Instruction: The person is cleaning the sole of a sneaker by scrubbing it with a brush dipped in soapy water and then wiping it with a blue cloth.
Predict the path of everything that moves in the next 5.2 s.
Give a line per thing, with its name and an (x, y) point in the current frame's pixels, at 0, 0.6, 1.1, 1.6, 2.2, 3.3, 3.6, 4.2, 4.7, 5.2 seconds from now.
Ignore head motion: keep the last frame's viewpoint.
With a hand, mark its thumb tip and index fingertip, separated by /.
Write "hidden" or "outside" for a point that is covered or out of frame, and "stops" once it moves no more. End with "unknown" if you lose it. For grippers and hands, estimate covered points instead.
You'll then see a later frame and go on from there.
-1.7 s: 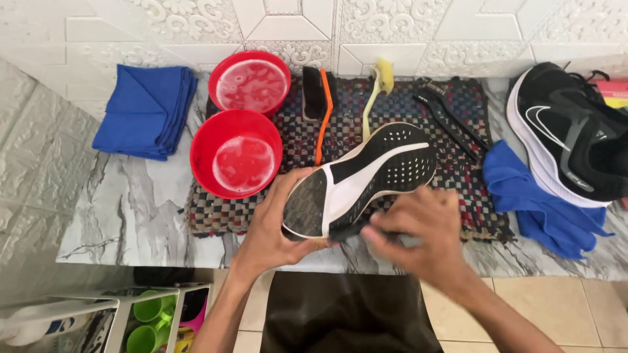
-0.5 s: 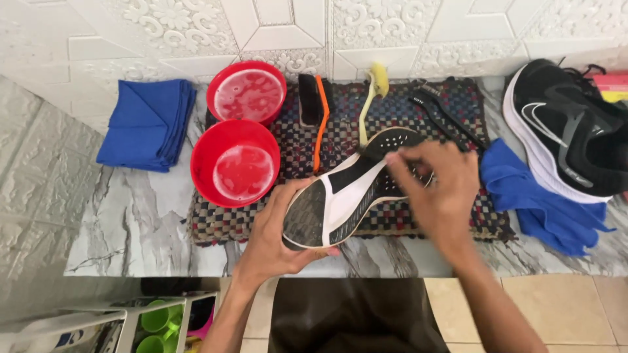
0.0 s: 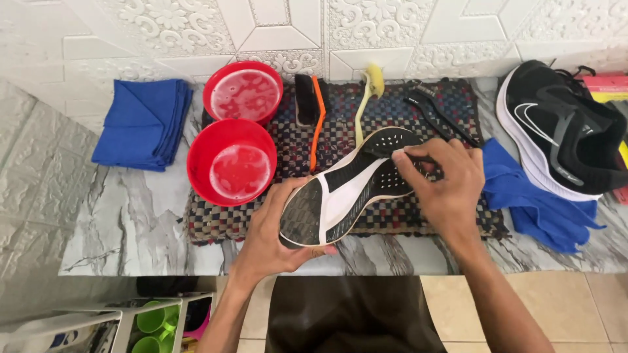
small black brush: (408, 153) (405, 141) (376, 155) (348, 183) (365, 172) (353, 215) (359, 215) (368, 194) (357, 211) (448, 131)
right hand: (397, 155)/(409, 157) (397, 139)/(404, 137) (356, 153)/(373, 147) (332, 189)/(346, 175) (360, 173)/(373, 162) (337, 216)/(358, 208) (345, 216)/(362, 208) (359, 195)/(378, 191) (341, 207)/(361, 202) (440, 134)/(444, 125)

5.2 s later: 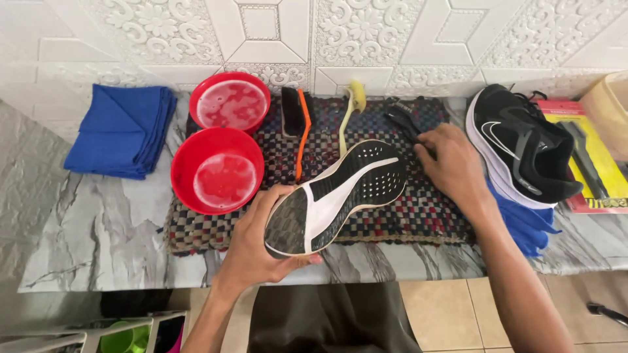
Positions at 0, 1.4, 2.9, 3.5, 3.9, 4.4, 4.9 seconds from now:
black sneaker with black and white sole: (335, 199) (320, 210) (335, 199) (334, 198) (330, 201) stops
small black brush: (424, 145) (385, 168) (424, 139) (418, 139) (366, 195) (357, 193) (360, 194)
small black brush: (410, 127) (216, 177) (403, 147) stops
right hand: (417, 148)/(420, 139) (250, 167)/(249, 158) (418, 151)/(438, 150) (421, 146)/(424, 143) (355, 207)/(365, 187) (347, 193)/(362, 184) (353, 194)/(370, 189)

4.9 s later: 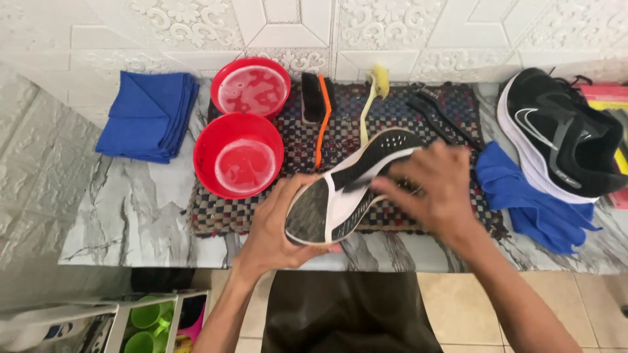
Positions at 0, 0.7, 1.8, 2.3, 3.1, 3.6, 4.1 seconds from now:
small black brush: (383, 179) (360, 208) (352, 216) (396, 167) (382, 164) (375, 170) (365, 196)
right hand: (375, 181)/(392, 176) (350, 207)/(370, 202) (342, 217)/(365, 209) (389, 173)/(407, 170) (380, 167)/(402, 163) (361, 177)/(384, 171) (356, 203)/(376, 199)

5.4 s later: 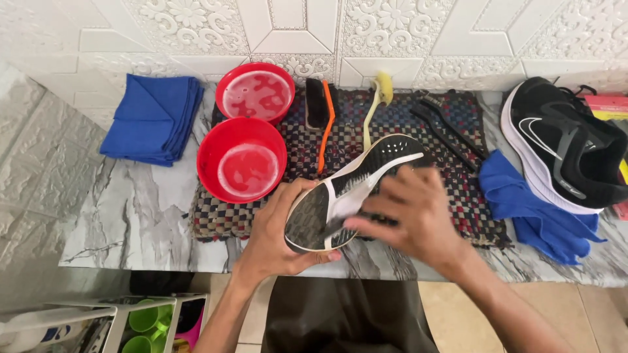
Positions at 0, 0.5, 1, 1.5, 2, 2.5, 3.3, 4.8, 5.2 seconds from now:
small black brush: (361, 219) (388, 188) (378, 210) (378, 185) (355, 225) (360, 172) (360, 223) (338, 198) (393, 199)
right hand: (344, 224)/(368, 216) (382, 192)/(405, 187) (365, 216)/(389, 214) (369, 188)/(394, 184) (342, 242)/(372, 212) (348, 192)/(360, 164) (346, 223)/(376, 221) (341, 216)/(338, 187) (417, 218)/(407, 203)

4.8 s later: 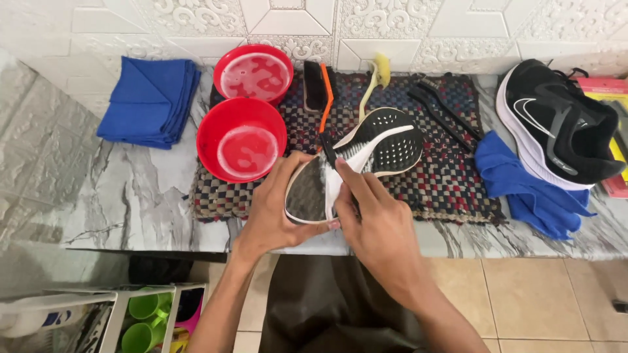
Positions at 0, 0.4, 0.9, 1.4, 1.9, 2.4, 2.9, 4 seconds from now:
small black brush: (339, 172) (393, 174) (372, 200) (353, 206) (359, 185) (364, 181) (381, 167) (430, 170)
right hand: (342, 190)/(339, 161) (416, 192)/(407, 177) (351, 206)/(373, 207) (341, 205)/(365, 203) (345, 193)/(358, 191) (354, 187)/(370, 189) (389, 179)/(385, 173) (421, 177)/(417, 160)

